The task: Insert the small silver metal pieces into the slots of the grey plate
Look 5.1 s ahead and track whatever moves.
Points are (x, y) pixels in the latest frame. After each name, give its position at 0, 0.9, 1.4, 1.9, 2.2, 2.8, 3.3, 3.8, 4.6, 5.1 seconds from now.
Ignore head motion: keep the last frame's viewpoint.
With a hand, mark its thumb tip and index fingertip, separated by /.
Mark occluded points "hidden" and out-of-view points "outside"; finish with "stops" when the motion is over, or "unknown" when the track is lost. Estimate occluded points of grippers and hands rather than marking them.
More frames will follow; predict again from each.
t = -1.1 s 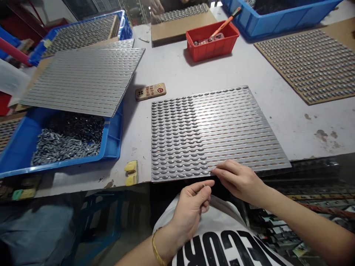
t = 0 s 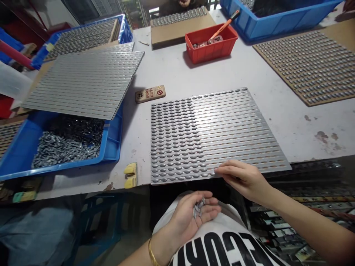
handful of small silver metal pieces: (198, 208) (197, 205) (199, 194) (198, 188) (200, 191) (196, 194) (197, 191) (204, 188) (194, 186) (195, 184)
small silver metal piece: hidden hidden (211, 184) (208, 177) (210, 173) (208, 165) (210, 166) hidden hidden hidden
left hand: (203, 191)/(211, 191) (207, 188)/(208, 190) (209, 184)/(208, 184) (209, 180)/(207, 180) (200, 174)/(204, 171) (195, 178)/(197, 181) (196, 174)/(199, 179) (203, 173)/(209, 169) (192, 173)/(192, 172) (199, 175)/(201, 170)
right hand: (224, 175)/(215, 174) (214, 169)/(213, 172) (214, 168)/(215, 173) (217, 183)/(210, 185) (222, 174)/(215, 172) (216, 165)/(209, 167) (217, 167)/(209, 167) (210, 182)/(200, 178) (214, 161)/(211, 163) (214, 159)/(212, 163)

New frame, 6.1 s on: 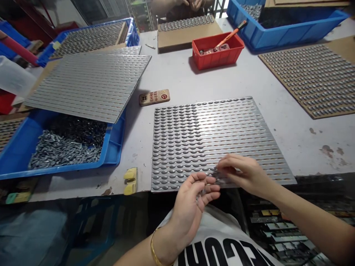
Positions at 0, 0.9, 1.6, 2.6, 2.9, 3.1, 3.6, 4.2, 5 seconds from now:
handful of small silver metal pieces: (200, 194) (196, 188) hidden (198, 184) (197, 186) (196, 182) (202, 182) (202, 180) (196, 182)
small silver metal piece: hidden hidden hidden hidden hidden hidden hidden (209, 162) (207, 153)
left hand: (207, 183)/(206, 178) (192, 172)/(199, 172) (213, 178)/(218, 182) (208, 180)/(206, 175) (200, 172)/(202, 170) (194, 166)/(201, 166) (194, 158)/(211, 157) (199, 162)/(209, 160) (194, 166)/(201, 164)
right hand: (223, 172)/(218, 174) (217, 169)/(208, 166) (222, 184)/(215, 181) (214, 159)/(212, 162) (214, 159)/(213, 163) (214, 159)/(212, 162) (209, 175)/(201, 176) (215, 168)/(210, 170) (212, 155)/(207, 155)

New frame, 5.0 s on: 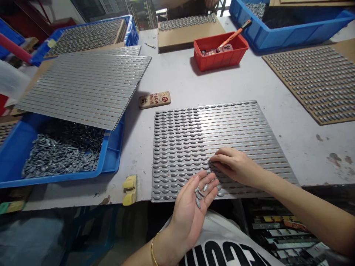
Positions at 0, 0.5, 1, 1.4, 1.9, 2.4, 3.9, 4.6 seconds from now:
handful of small silver metal pieces: (200, 194) (200, 194) (198, 186) (199, 187) (182, 188) (189, 185) (194, 181) (199, 179)
left hand: (198, 176)/(205, 174) (197, 177)/(204, 173) (190, 165)/(202, 163) (189, 165)/(201, 162) (184, 176)/(184, 165) (188, 169)/(193, 164) (190, 163)/(197, 160) (186, 155)/(200, 152)
right hand: (216, 164)/(210, 163) (217, 162)/(215, 165) (214, 182)/(204, 178) (225, 178)/(220, 181) (216, 159)/(209, 161) (218, 160)/(210, 160) (218, 155)/(211, 158) (210, 175)/(205, 176)

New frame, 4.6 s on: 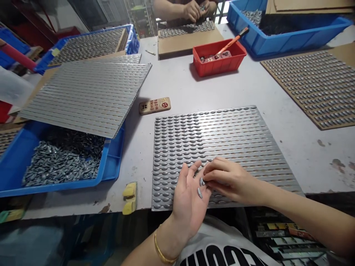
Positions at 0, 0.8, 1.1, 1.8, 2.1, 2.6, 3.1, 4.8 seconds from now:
handful of small silver metal pieces: (200, 188) (187, 186) (192, 177) (197, 170) (197, 166) (192, 165) hidden hidden
small silver metal piece: hidden hidden hidden (205, 171) (206, 167) (207, 153) hidden hidden
left hand: (187, 163)/(200, 159) (179, 169)/(188, 165) (187, 168)/(195, 165) (192, 162)/(202, 158) (194, 159)/(202, 155) (188, 159)/(197, 155) (193, 153)/(212, 149) (66, 160)/(72, 154)
right hand: (211, 183)/(205, 184) (213, 157)/(210, 159) (212, 154)/(209, 157) (212, 176)/(209, 179) (213, 169)/(208, 171) (214, 152)/(208, 155) (208, 167)/(198, 165) (215, 149)/(206, 150)

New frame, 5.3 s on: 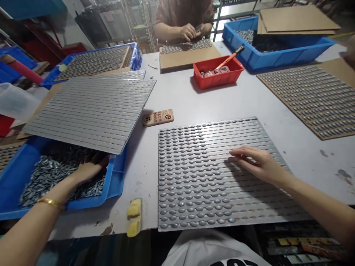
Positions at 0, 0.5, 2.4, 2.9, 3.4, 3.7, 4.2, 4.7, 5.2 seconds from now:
handful of small silver metal pieces: hidden hidden hidden hidden (169, 214) (194, 186) (196, 169) (201, 169) (199, 165)
left hand: (112, 157)/(109, 160) (107, 160)/(103, 167) unknown
right hand: (238, 160)/(231, 155) (250, 171)/(242, 168) unknown

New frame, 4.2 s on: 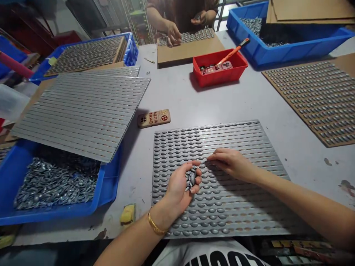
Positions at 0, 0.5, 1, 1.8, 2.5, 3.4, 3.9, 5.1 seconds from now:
left hand: (194, 166)/(199, 164) (203, 165)/(202, 166) (200, 162)/(198, 167) (200, 168)/(202, 169) (199, 162)/(201, 163) (202, 162)/(199, 164) (195, 161)/(201, 161) (200, 161)/(199, 160)
right hand: (213, 161)/(207, 162) (213, 162)/(210, 164) (207, 167)/(205, 167) (207, 174)/(196, 169) (211, 158)/(207, 159) (204, 164)/(203, 166) (214, 158)/(206, 157) (211, 156)/(203, 154)

